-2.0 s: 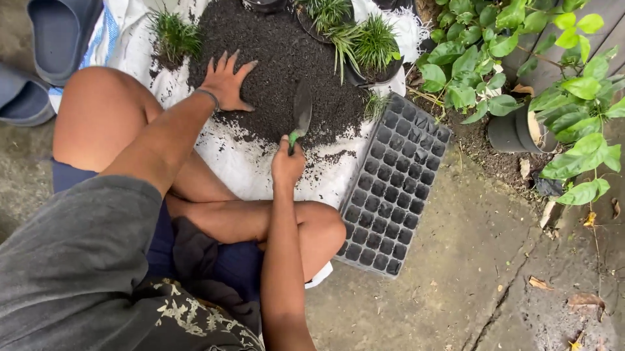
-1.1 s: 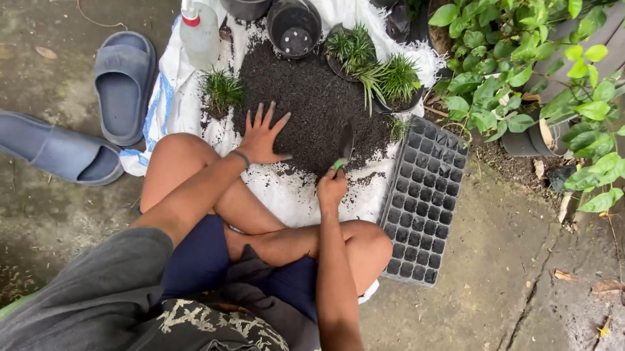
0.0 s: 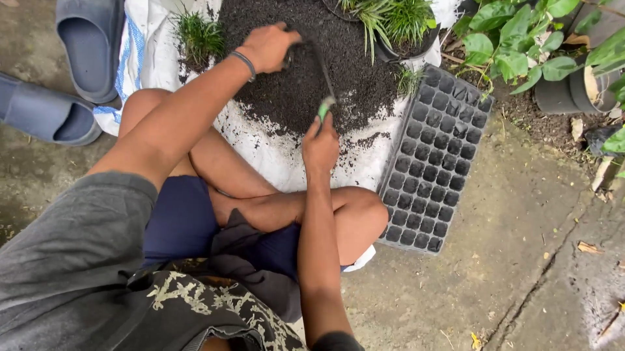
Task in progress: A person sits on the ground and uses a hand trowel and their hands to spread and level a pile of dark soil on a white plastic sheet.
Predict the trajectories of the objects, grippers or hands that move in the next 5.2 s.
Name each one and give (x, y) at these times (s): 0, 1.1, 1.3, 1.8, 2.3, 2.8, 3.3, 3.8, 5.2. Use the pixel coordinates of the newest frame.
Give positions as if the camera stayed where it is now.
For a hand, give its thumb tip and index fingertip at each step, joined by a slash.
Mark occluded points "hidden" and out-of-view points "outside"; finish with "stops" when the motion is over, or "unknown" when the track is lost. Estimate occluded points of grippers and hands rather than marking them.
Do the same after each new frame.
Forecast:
hand trowel with green handle: (326, 93) (307, 113) (283, 109) (360, 97) (371, 102) (374, 98) (362, 104) (367, 94) (348, 81)
pile of dark soil: (305, 66) (317, 66) (316, 69) (305, 67) (305, 73) (318, 71) (311, 65) (314, 69) (314, 62)
left hand: (278, 65)/(294, 40) (272, 67)/(296, 33) (263, 71)/(288, 41) (298, 145)/(320, 104) (312, 87)/(349, 64) (311, 78)/(328, 55) (294, 82)/(335, 42) (285, 51)/(321, 19) (280, 44)/(292, 6)
right hand: (318, 122)/(326, 115) (315, 144)/(318, 137) (297, 134)/(299, 127) (356, 131)/(357, 125) (362, 125)/(360, 123) (363, 125)/(356, 125) (353, 129)/(351, 128) (350, 124)/(354, 121) (336, 115)/(343, 107)

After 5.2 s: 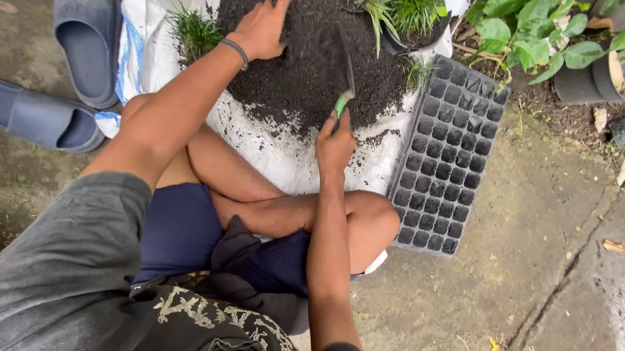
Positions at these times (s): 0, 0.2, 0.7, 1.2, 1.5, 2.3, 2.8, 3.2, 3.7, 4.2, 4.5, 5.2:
hand trowel with green handle: (347, 82) (328, 84) (341, 108) (325, 84) (357, 99) (342, 118) (377, 81) (371, 67) (379, 52) (373, 59) (371, 65) (346, 83)
pile of dark soil: (311, 62) (309, 64) (299, 65) (305, 64) (307, 67) (300, 71) (303, 69) (301, 67) (303, 67) (305, 62) stops
left hand: (275, 43)/(286, 2) (283, 83)/(273, 14) (272, 91)/(271, 26) (257, 61)/(274, 18) (293, 101)/(248, 39) (299, 108)/(281, 36) (291, 47)/(267, 3) (303, 54)/(281, 11) (329, 50)/outside (325, 60)/(315, 2) (318, 65)/(315, 11) (293, 102)/(315, 36)
right hand: (334, 118)/(342, 109) (322, 117)/(328, 111) (331, 130)/(324, 128) (316, 120)/(318, 115) (344, 125)/(340, 124) (333, 132)/(323, 134) (366, 104)/(365, 108) (369, 98)/(369, 98) (377, 71)/(375, 71) (368, 88)/(365, 88) (370, 97)/(370, 91) (343, 113)/(351, 104)

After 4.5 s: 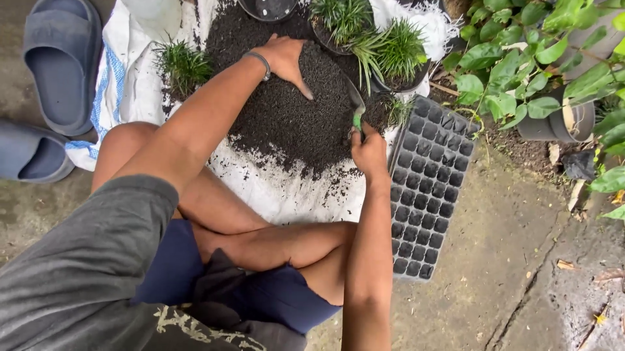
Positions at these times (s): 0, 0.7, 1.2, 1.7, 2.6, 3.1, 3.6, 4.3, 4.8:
hand trowel with green handle: (357, 102) (334, 119) (373, 141) (342, 129) (356, 101) (342, 91) (350, 97) (360, 114) (354, 108)
left hand: (307, 100)/(303, 46) (281, 134)/(303, 73) (272, 118)/(286, 49) (276, 113)/(293, 56) (317, 66)/(294, 36) (318, 60)/(293, 34) (309, 88)/(303, 53) (272, 85)/(305, 60) (303, 95)/(306, 41)
right hand: (357, 133)/(356, 126) (330, 147)/(338, 138) (364, 154)/(360, 160) (336, 142)/(329, 153) (358, 120)/(353, 128) (343, 105)/(337, 114) (355, 134)/(364, 119) (357, 146)/(359, 143) (348, 125)/(347, 125)

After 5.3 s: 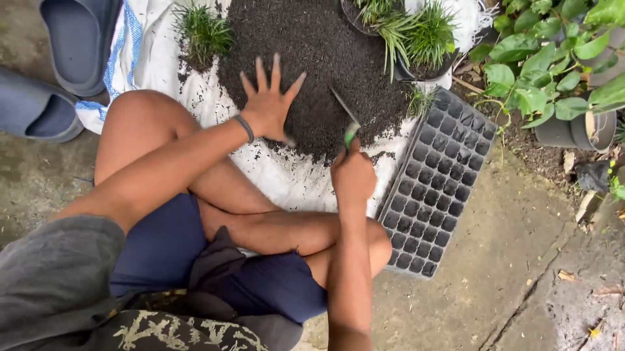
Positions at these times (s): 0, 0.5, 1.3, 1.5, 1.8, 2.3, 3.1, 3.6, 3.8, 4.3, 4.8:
hand trowel with green handle: (350, 117) (365, 120) (368, 130) (357, 127) (373, 111) (396, 69) (378, 75) (370, 108) (367, 103) (390, 97) (357, 73)
pile of dark soil: (309, 78) (307, 88) (311, 90) (302, 89) (314, 85) (313, 76) (318, 74) (325, 77) (321, 77) (323, 89) (318, 74)
left hand: (294, 141)/(305, 71) (286, 67)/(308, 49) (284, 119)/(303, 52) (280, 107)/(313, 51) (295, 69)/(325, 29) (341, 37)/outside (352, 54)/(336, 10) (335, 136)/(341, 71) (315, 122)/(329, 68) (308, 85)/(337, 53) outside
right hand: (344, 149)/(353, 142) (360, 155)/(362, 150) (360, 150)/(351, 149) (349, 145)/(341, 144) (357, 141)/(357, 138) (382, 96)/(385, 96) (372, 103)/(372, 101) (361, 137)/(369, 132) (356, 131)/(357, 129) (379, 127)/(377, 125) (346, 107)/(348, 106)

